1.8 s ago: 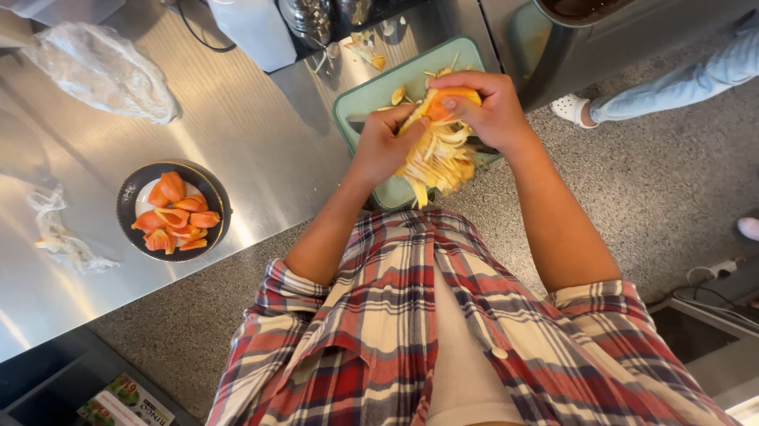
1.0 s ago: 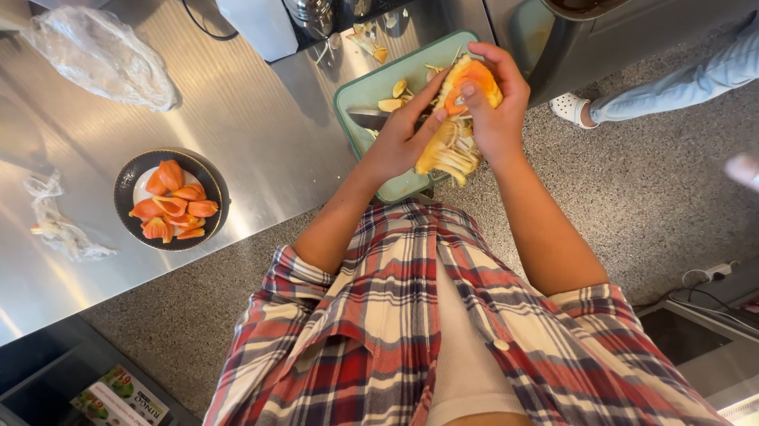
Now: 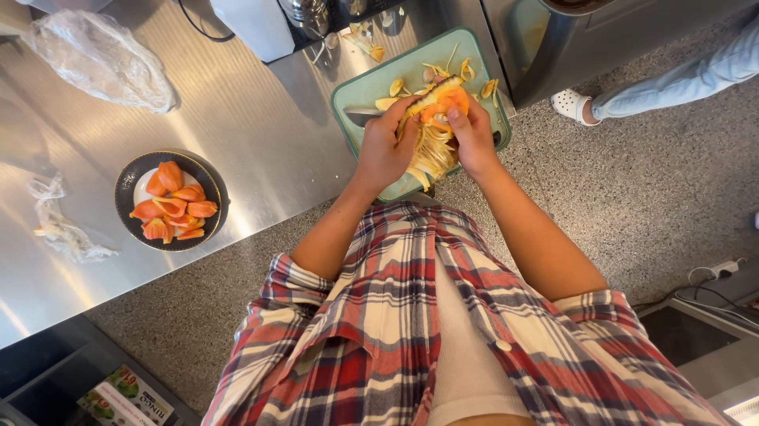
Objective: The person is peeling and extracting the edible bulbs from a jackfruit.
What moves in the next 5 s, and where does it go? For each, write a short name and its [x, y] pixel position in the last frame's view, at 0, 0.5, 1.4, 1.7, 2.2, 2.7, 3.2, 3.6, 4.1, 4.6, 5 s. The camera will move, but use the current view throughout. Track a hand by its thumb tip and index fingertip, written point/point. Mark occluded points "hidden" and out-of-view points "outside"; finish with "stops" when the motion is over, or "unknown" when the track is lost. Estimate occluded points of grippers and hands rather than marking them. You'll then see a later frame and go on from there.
jackfruit wedge with yellow fibres: [434, 128] [430, 134] [428, 114] [428, 117] [426, 113] [410, 115] [389, 129] [375, 127] [364, 131] [371, 129] [344, 104]
small orange jackfruit piece with strands: hidden hidden hidden hidden hidden [428, 121] [415, 127] [406, 131] [395, 136] [413, 138] [417, 139]
left hand: [416, 118]/[417, 98] [413, 117]/[419, 101] [411, 114]/[413, 91] [411, 110]/[411, 92] [412, 117]/[413, 94] [391, 108]/[390, 97] [369, 120]/[368, 110] [355, 118]/[356, 108] [345, 121]/[349, 113] [352, 113]/[357, 105] [324, 91]/[327, 81]
right hand: [453, 108]/[440, 84] [450, 117]/[435, 86] [431, 110]/[439, 75] [434, 112]/[439, 73] [429, 101]/[440, 76] [412, 130]/[422, 82] [435, 112]/[434, 94] [407, 138]/[401, 120] [398, 145]/[392, 128] [410, 148]/[416, 138] [421, 153]/[414, 128]

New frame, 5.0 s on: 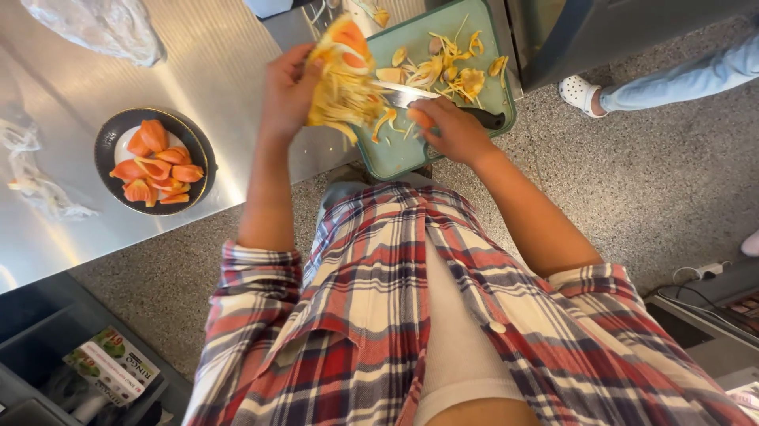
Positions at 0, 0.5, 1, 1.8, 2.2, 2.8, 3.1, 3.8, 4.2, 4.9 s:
jackfruit wedge with yellow fibres: [342, 77] [400, 93] [417, 80] [423, 84] [419, 89] [434, 67] [443, 65] [437, 67] [451, 58] [453, 57]
small orange jackfruit piece with strands: [419, 118] [413, 134] [413, 134] [413, 134] [413, 134] [413, 134] [413, 134] [413, 134] [413, 134] hidden
plump orange jackfruit bulb: hidden hidden hidden hidden hidden [414, 72] [423, 69] [438, 74] [458, 64] [466, 80]
left hand: [321, 62]/[324, 51] [386, 79]/[386, 60] [401, 79]/[400, 45] [406, 81]/[405, 50] [406, 78]/[405, 56] [391, 59]/[413, 50] [384, 69]/[409, 45] [400, 86]/[418, 61] [416, 89]/[426, 44] [417, 106]/[425, 48]
right hand: [421, 134]/[415, 106] [424, 63]/[419, 51] [425, 48]/[424, 33] [425, 63]/[441, 29] [420, 62]/[435, 31] [409, 87]/[409, 53] [417, 81]/[425, 52] [443, 83]/[441, 58] [454, 83]/[450, 47] [451, 89]/[461, 74]

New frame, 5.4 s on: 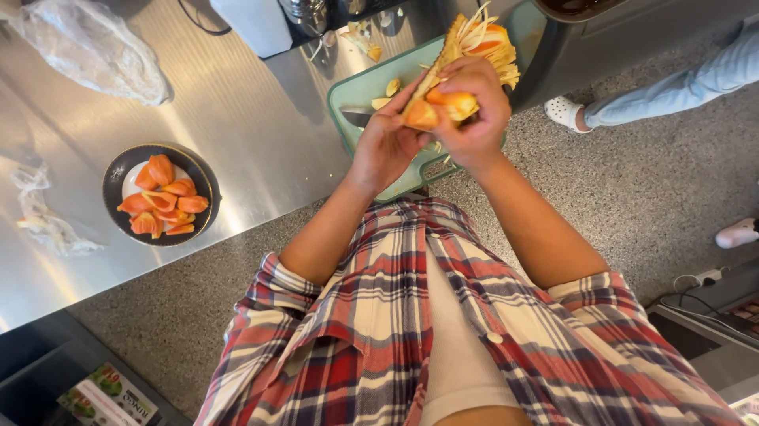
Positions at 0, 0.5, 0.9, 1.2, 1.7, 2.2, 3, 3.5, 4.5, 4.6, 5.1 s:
jackfruit wedge with yellow fibres: [463, 69] [458, 71] [441, 71] [460, 70] [460, 69] [491, 64] [495, 73] [456, 70] [286, 96] [267, 108] [293, 132]
plump orange jackfruit bulb: [454, 103] [446, 105] [445, 97] [460, 100] [465, 100] [491, 101] [504, 109] [487, 89] [435, 72] [427, 81] [396, 87]
orange jackfruit bulb: hidden hidden hidden hidden hidden hidden [525, 58] [489, 43] [286, 66] [264, 79] [304, 107]
slim orange jackfruit bulb piece: [420, 115] [409, 118] [412, 116] [433, 119] [436, 121] [447, 108] [438, 108] [397, 98] [228, 135] [207, 147] [221, 140]
left hand: [407, 115]/[427, 72] [426, 125]/[424, 79] [432, 115]/[417, 62] [436, 128]/[440, 64] [440, 125]/[444, 66] [467, 106]/[470, 63] [465, 103]/[470, 68] [425, 88]/[431, 56] [245, 120]/[243, 94] [222, 131]/[224, 106] [242, 141]/[253, 114]
right hand: [435, 105]/[446, 88] [432, 113]/[443, 106] [436, 108]/[453, 81] [443, 106]/[458, 83] [451, 100]/[461, 88] [483, 95]/[491, 90] [499, 101]/[507, 97] [510, 64]/[487, 71] [439, 50]/[431, 56] [432, 62]/[424, 71] [390, 93]/[391, 81]

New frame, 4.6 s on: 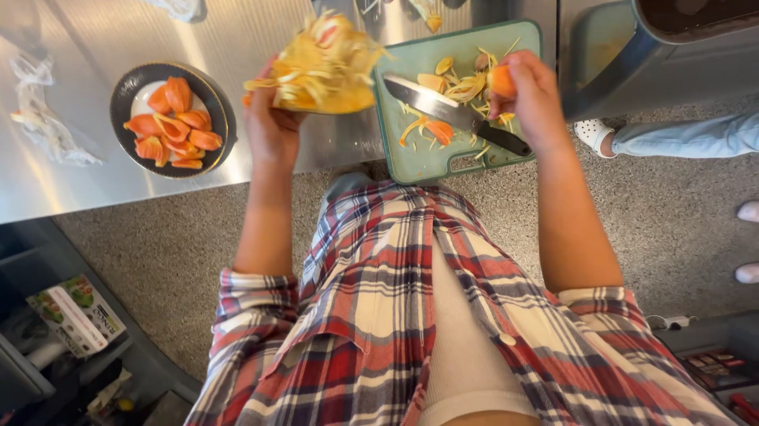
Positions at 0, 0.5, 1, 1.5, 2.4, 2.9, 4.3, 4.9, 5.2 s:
jackfruit wedge with yellow fibres: [324, 69] [346, 102] [416, 86] [454, 50] [494, 49] [479, 50] [473, 92] [477, 104] [471, 101]
plump orange jackfruit bulb: [503, 80] [464, 77] hidden hidden hidden hidden hidden hidden hidden
orange jackfruit bulb: [328, 35] [364, 77] [446, 75] [475, 74] [516, 84] [499, 84] [503, 75] [502, 93] [495, 90]
slim orange jackfruit bulb piece: [250, 97] [268, 93] [355, 28] outside outside outside [431, 142] [440, 157] [447, 150]
left hand: [271, 83]/[277, 55] [291, 100]/[307, 72] [379, 38]/[402, 31] [469, 86]/[442, 10] [484, 92]/[489, 72] [478, 95]/outside [469, 94]/[480, 50] [470, 86]/[479, 65] [465, 82]/[475, 66]
right hand: [515, 62]/[502, 69] [455, 82]/[460, 70] [479, 64]/[456, 62] [502, 72]/[482, 68] [539, 89]/[516, 68] [528, 89]/[508, 72] [479, 90]/[503, 56] [488, 91]/[498, 61] [484, 92]/[493, 63]

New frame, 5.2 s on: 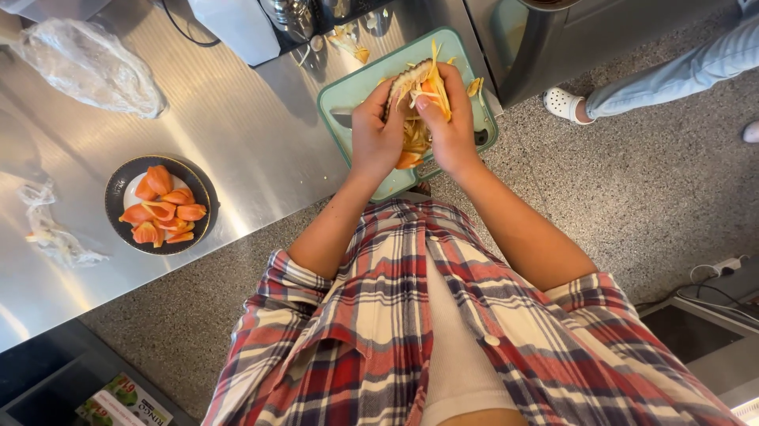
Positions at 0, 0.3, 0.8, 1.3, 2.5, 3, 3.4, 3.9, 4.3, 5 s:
jackfruit wedge with yellow fibres: [415, 110] [412, 118] [408, 133] [416, 141] [418, 106] [419, 104] [416, 105] [420, 105] [412, 107] [402, 108]
orange jackfruit bulb: [433, 95] [431, 102] [423, 109] [430, 105] [418, 89] [422, 90] [429, 87] [439, 87] [437, 87] [439, 93]
slim orange jackfruit bulb piece: [408, 160] [402, 161] [396, 176] [417, 183] hidden hidden hidden [434, 144] [425, 149] [420, 148]
left hand: [404, 96]/[409, 79] [401, 92]/[411, 87] [405, 100]/[411, 77] [407, 95]/[415, 100] [398, 90]/[406, 84] [398, 93]/[398, 81] [396, 91]/[400, 81] [398, 90]/[403, 84] [389, 89]/[397, 87] [368, 87]/[379, 86]
right hand: [421, 99]/[424, 72] [419, 108]/[424, 76] [411, 122]/[419, 82] [413, 112]/[421, 82] [404, 101]/[432, 75] [412, 99]/[420, 72] [420, 94]/[422, 74] [428, 98]/[439, 81] [445, 84]/[430, 76] [422, 96]/[425, 90]

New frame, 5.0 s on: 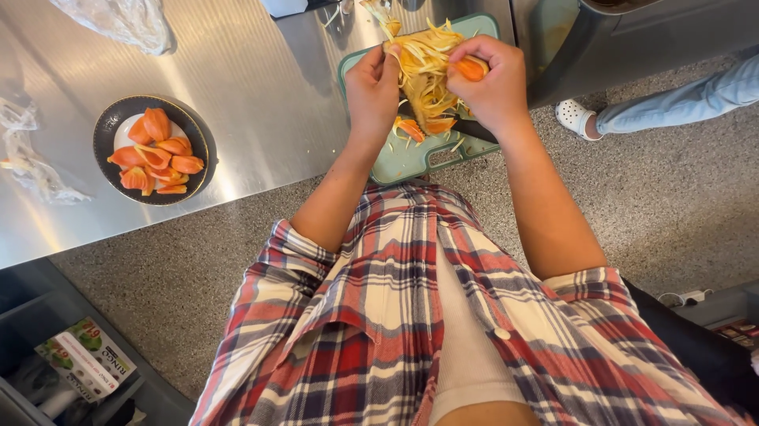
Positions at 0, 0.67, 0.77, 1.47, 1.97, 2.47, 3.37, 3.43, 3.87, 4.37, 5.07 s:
jackfruit wedge with yellow fibres: [427, 78] [412, 72] [408, 69] [332, 37] [325, 33] [358, 37] [357, 53] [355, 53] [368, 49] [365, 53] [346, 56]
orange jackfruit bulb: [470, 69] [470, 77] [470, 75] [458, 60] [421, 50] stops
slim orange jackfruit bulb piece: [438, 124] [426, 125] [421, 122] [371, 89] [374, 78] [414, 71] [419, 74] [418, 76] [426, 75] [428, 75] [489, 41]
left hand: [396, 48]/[405, 51] [373, 44]/[386, 44] [362, 49]/[373, 50] [274, 49]/[290, 40] [264, 52]/[279, 39] [302, 54]/[309, 41] [375, 77]/[377, 65] [374, 78]/[377, 67] [377, 80]/[386, 67] [383, 80]/[378, 65] [367, 84]/[361, 71]
right hand: [451, 69]/[454, 63] [448, 81]/[451, 74] [448, 82]/[451, 72] [447, 69]/[444, 51] [420, 54]/[413, 41] [404, 74]/[404, 65] [413, 84]/[411, 77] [412, 85]/[411, 79] [432, 78]/[425, 79] [425, 78]/[425, 75] [478, 39]/[473, 37]

